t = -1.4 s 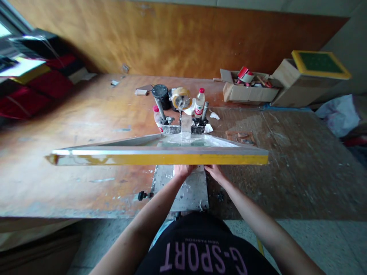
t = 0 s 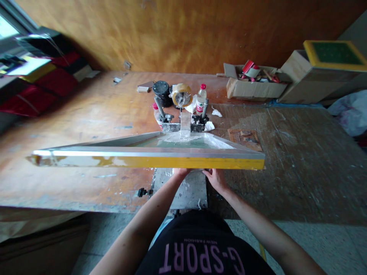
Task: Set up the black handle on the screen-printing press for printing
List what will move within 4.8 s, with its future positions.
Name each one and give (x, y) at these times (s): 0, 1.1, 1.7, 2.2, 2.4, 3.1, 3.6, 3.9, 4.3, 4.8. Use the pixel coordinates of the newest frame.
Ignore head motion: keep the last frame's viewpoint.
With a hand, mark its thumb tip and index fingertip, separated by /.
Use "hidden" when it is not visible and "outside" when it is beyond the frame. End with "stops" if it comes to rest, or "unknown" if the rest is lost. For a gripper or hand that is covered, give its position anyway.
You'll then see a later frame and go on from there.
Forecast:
strip of clear tape: hidden (190, 164) (190, 164) (188, 176) (186, 171) (181, 161) stops
left hand: (194, 161)/(193, 155) (191, 156)/(193, 152) (189, 155)/(191, 147) (180, 152)/(185, 148) (183, 178)/(183, 163) (162, 176)/(165, 178) (139, 155)/(143, 158) (146, 146)/(146, 146) (144, 152)/(148, 151) (140, 166)/(139, 161)
right hand: (205, 170)/(206, 171) (186, 203)/(188, 209) (181, 198)/(172, 198) (194, 167)/(189, 169) (191, 168)/(185, 167) stops

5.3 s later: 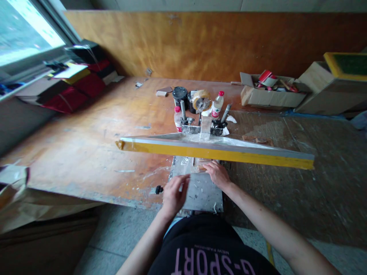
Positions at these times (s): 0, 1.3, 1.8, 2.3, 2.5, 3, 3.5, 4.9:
strip of clear tape: (200, 164) hidden hidden (294, 190) (311, 219) (338, 223) outside (7, 273)
left hand: (184, 181)/(187, 175) (207, 172)/(207, 164) (208, 173)/(208, 164) (208, 173)/(208, 162) (209, 173)/(207, 162) (208, 174)/(207, 162) (212, 172)/(211, 162) (39, 250)/(45, 243)

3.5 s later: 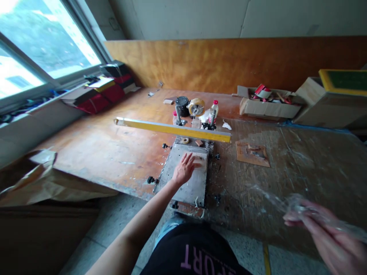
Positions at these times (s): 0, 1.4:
strip of clear tape: (307, 210) (51, 216)
left hand: (196, 166)/(197, 159) (51, 211)/(56, 208)
right hand: (310, 223)/(300, 209) (51, 213)/(43, 219)

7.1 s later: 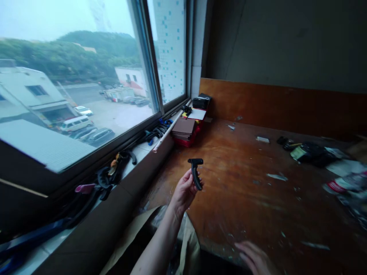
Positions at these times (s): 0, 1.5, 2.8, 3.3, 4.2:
black curved handle: (196, 173) outside outside outside outside
left hand: (192, 175)/(194, 169) outside outside outside outside

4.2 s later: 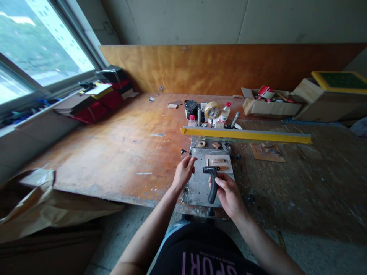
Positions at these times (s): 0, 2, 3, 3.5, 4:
yellow-edged printing screen frame: (232, 134) (222, 164) (215, 177) stops
small ink-stained squeegee: hidden (221, 133) (213, 154) (215, 162) (216, 163)
left hand: (194, 157)/(197, 161) (186, 150)/(193, 154) (191, 178)/(189, 172) stops
right hand: (216, 179)/(214, 177) (246, 151)/(244, 149) (217, 155)/(215, 154) (219, 166)/(216, 169) (218, 165)/(214, 167)

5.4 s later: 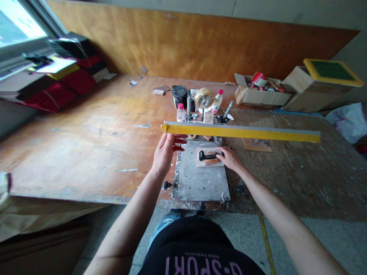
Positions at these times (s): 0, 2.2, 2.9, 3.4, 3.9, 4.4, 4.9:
clear plastic bottle with red cap: (181, 114) (181, 114) (182, 141) (182, 173) (185, 184) (188, 168) hidden
white wiping tissue: hidden hidden hidden (213, 167) (220, 170) (216, 164) (225, 161)

